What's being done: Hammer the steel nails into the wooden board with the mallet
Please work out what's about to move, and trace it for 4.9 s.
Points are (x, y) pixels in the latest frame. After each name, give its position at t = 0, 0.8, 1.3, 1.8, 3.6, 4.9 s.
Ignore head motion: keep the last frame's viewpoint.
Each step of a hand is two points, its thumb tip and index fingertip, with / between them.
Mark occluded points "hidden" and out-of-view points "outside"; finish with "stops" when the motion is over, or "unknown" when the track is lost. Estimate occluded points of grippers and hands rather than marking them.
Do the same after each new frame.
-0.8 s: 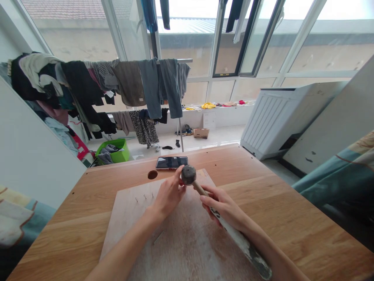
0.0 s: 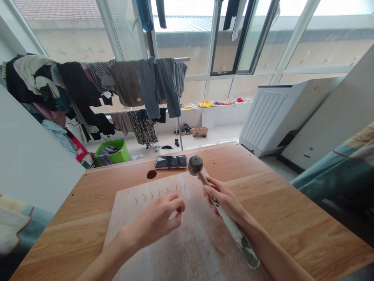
rubber mallet with white handle: (219, 207) (221, 205) (221, 205) (226, 213) (216, 233) (216, 233)
pale wooden board: (175, 233) (175, 233) (175, 233) (175, 233) (245, 215) (185, 232)
steel nail: (180, 212) (194, 178) (194, 180) (193, 182) (255, 168) (255, 168)
left hand: (177, 213)/(183, 217) (192, 179)/(196, 179) (192, 183)/(196, 182) (192, 184)/(195, 173) (218, 243)/(215, 213) (133, 270)/(139, 243)
right hand: (202, 186)/(197, 179) (206, 182)/(200, 176) (206, 182)/(200, 174) (209, 190)/(202, 181) unknown

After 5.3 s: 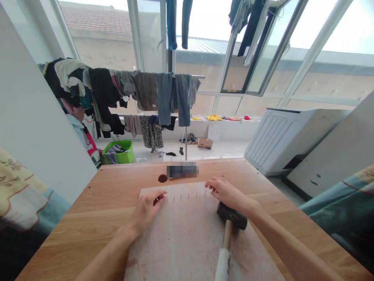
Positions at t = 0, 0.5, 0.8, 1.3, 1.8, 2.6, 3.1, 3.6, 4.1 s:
pale wooden board: (190, 237) (190, 237) (190, 237) (190, 237) (191, 239) (114, 252) (109, 255) (181, 242) (193, 235)
left hand: (164, 197)/(167, 193) (170, 194)/(174, 193) (176, 196)/(179, 195) (185, 198)/(189, 190) outside/(159, 265) outside/(76, 257) outside/(68, 261) outside/(152, 257) outside/(217, 253)
right hand: (213, 189)/(205, 187) (202, 188)/(196, 191) (197, 191)/(194, 197) (189, 199)/(186, 200) (245, 236)/(245, 212) (172, 255)/(179, 218) (180, 260)/(177, 228) (246, 255)/(240, 233) (239, 253)/(234, 229)

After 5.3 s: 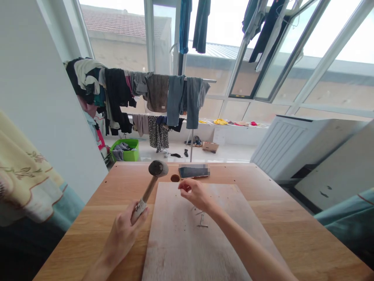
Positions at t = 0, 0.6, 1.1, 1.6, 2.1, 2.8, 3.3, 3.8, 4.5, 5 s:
rubber mallet with white handle: (146, 195) (151, 198) (160, 204) (162, 206) (156, 203) (155, 203) (156, 203) (172, 209) (166, 207) (162, 206)
steel nail: (179, 188) (177, 195) (176, 195) (177, 196) (176, 196) (176, 196) (176, 196) hidden hidden hidden
steel nail: hidden hidden hidden hidden hidden (183, 190) (182, 194) (186, 197) (184, 193) (184, 193)
left hand: (148, 209)/(143, 216) (151, 210)/(148, 215) (154, 222)/(152, 226) (158, 222)/(157, 226) (153, 220)/(151, 221) (153, 219)/(152, 220) (153, 221)/(151, 223) (166, 225)/(163, 227) (161, 229)/(158, 227) (160, 227)/(157, 225)
right hand: (183, 191)/(179, 191) (179, 195)/(175, 194) (177, 196)/(175, 183) (179, 197)/(176, 180) (197, 208)/(193, 212) (188, 193)/(180, 194) (184, 195)/(180, 187) (185, 195)/(182, 181) (203, 203)/(199, 207) (196, 194)/(191, 193)

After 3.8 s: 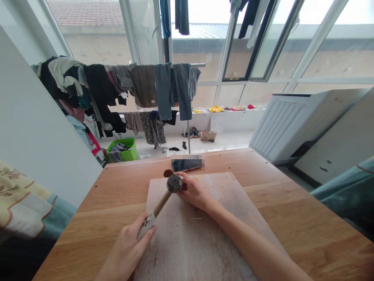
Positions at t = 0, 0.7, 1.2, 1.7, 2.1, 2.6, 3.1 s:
rubber mallet with white handle: (159, 208) (153, 207) (150, 206) (152, 208) (161, 204) (167, 206) (165, 207)
left hand: (156, 224)/(155, 225) (151, 228)/(150, 226) (150, 226)/(150, 223) (151, 226)/(150, 223) (160, 222)/(158, 221) (166, 222)/(165, 223) (165, 223)/(165, 226)
right hand: (178, 190)/(173, 176) (195, 195)/(191, 200) (188, 187)/(183, 187) (185, 191)/(181, 191) (184, 189)/(178, 176) (183, 190)/(178, 175) (198, 195)/(191, 194)

